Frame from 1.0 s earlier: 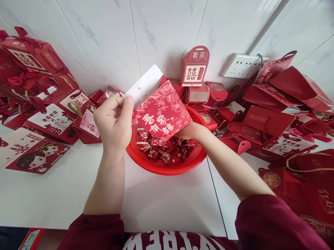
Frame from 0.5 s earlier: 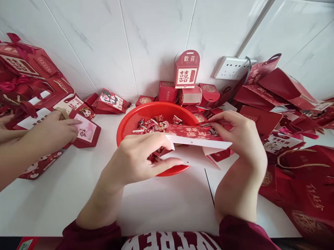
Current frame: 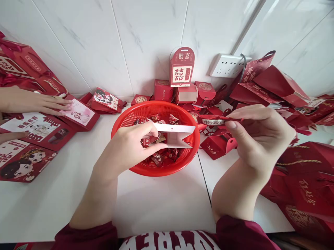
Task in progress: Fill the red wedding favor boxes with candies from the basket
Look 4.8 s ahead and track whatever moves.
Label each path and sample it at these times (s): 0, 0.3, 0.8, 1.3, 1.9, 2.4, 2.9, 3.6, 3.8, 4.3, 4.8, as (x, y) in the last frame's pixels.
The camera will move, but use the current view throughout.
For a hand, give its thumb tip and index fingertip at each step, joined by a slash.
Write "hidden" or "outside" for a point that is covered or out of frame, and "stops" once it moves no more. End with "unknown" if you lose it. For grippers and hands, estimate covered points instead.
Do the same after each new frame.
red floral favor pouch: (171, 135) (167, 132) (162, 133) (162, 139) (161, 141) (163, 138) (158, 145) (51, 77) (92, 108) (109, 118) (109, 118)
small red candy with white label: (213, 122) (174, 137) hidden hidden hidden hidden hidden hidden hidden hidden hidden
left hand: (164, 146)/(157, 138) (159, 138)/(154, 135) (150, 132)/(155, 106) (142, 134)/(160, 128) (154, 135)/(157, 136) (157, 136)/(162, 137) (157, 137)/(160, 137) (36, 97)/(43, 94) (72, 104)/(73, 100) (106, 118)/(110, 127) (139, 136)/(140, 130)
right hand: (229, 121)/(233, 119) (187, 133)/(177, 130) (179, 129)/(175, 109) (176, 131)/(171, 130) (176, 134)/(164, 133) (175, 139)/(164, 134) (176, 140)/(166, 136) (193, 127)/(186, 124) (192, 127)/(186, 125) (185, 127)/(179, 127) (186, 131)/(184, 132)

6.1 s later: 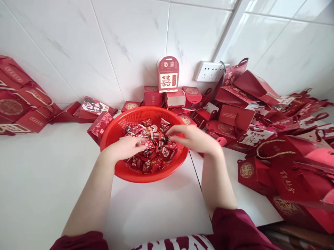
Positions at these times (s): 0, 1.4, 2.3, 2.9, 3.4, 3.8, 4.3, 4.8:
red favor box with white interior: hidden (166, 149) (169, 152) (151, 129) (152, 130) (142, 126) (151, 125) (149, 147)
left hand: (149, 146)/(148, 142) (162, 165)/(166, 135) (155, 144)/(163, 133) (131, 131)/(130, 141) (134, 134)/(131, 144) (120, 125)/(122, 131) (136, 132)/(134, 135) (135, 135)/(131, 144)
right hand: (175, 138)/(168, 138) (178, 131)/(173, 133) (167, 139)/(165, 139) (145, 153)/(143, 157) (147, 147)/(149, 152) (157, 137)/(164, 144) (169, 126)/(170, 136) (154, 135)/(161, 144)

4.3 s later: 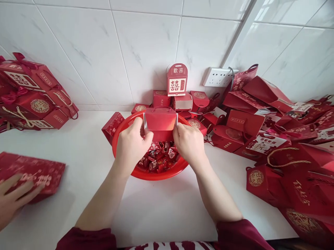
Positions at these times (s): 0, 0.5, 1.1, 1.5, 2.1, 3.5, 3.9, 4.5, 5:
red favor box with white interior: (160, 125) (157, 145) (161, 147) (169, 138) (153, 133) (140, 125) (157, 142) (162, 147) (162, 152)
red polka-dot candy packet: hidden hidden hidden hidden hidden (163, 156) (176, 134) (156, 154) hidden
left hand: (146, 131)/(145, 133) (145, 133)/(141, 142) (154, 132)/(148, 137) (159, 154)/(160, 122) (140, 129)/(138, 143) (122, 131)/(121, 138) (141, 138)/(134, 144) (151, 140)/(151, 139) (150, 143)/(154, 143)
right hand: (177, 127)/(177, 136) (162, 134)/(169, 144) (167, 132)/(165, 125) (179, 124)/(180, 131) (167, 132)/(167, 140) (167, 159)/(158, 152) (175, 142)/(167, 136) (159, 150)/(162, 155) (158, 154)/(157, 154)

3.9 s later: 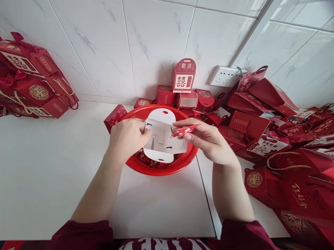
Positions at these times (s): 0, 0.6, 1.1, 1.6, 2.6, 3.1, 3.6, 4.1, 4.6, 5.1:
red favor box with white interior: (161, 137) (165, 142) (165, 148) (164, 150) (163, 148) (163, 149) (150, 133) (135, 118) (137, 118) (140, 123)
red polka-dot candy packet: (184, 130) (158, 149) hidden hidden hidden hidden (150, 142) hidden hidden hidden
left hand: (145, 132)/(138, 138) (154, 135)/(154, 134) (152, 138)/(156, 139) (152, 139)/(155, 142) (151, 138)/(155, 140) (155, 136)/(156, 136) (142, 124)/(136, 131) (121, 111)/(118, 122) (124, 112)/(120, 123) unknown
right hand: (183, 137)/(174, 131) (161, 146)/(164, 151) (160, 150)/(158, 150) (170, 155)/(166, 157) (162, 146)/(158, 148) (169, 157)/(160, 155) (178, 134)/(168, 139) (178, 141)/(174, 145) (175, 149)/(170, 146) (174, 155)/(170, 148)

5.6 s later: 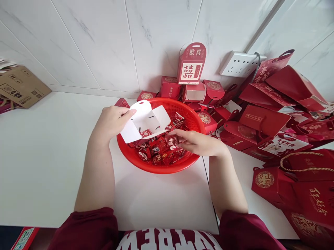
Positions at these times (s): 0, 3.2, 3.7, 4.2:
right hand: (180, 146)/(167, 138) (188, 130)/(182, 133) (183, 142)/(180, 147) (187, 135)/(183, 138)

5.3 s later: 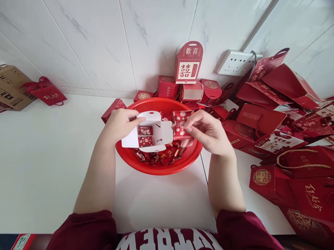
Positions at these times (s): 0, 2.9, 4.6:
red favor box with white interior: (148, 133) (157, 132) (141, 111)
red polka-dot candy packet: (146, 141) (158, 143) (147, 119)
dark red candy packet with lettering: (145, 131) (155, 136) (143, 111)
red polka-dot candy packet: (181, 124) (185, 131) hidden
left hand: (144, 120)/(132, 126) (147, 121)/(136, 126) (125, 104)/(124, 105)
right hand: (187, 129)/(186, 129) (169, 151)/(169, 152) (186, 129)/(180, 123)

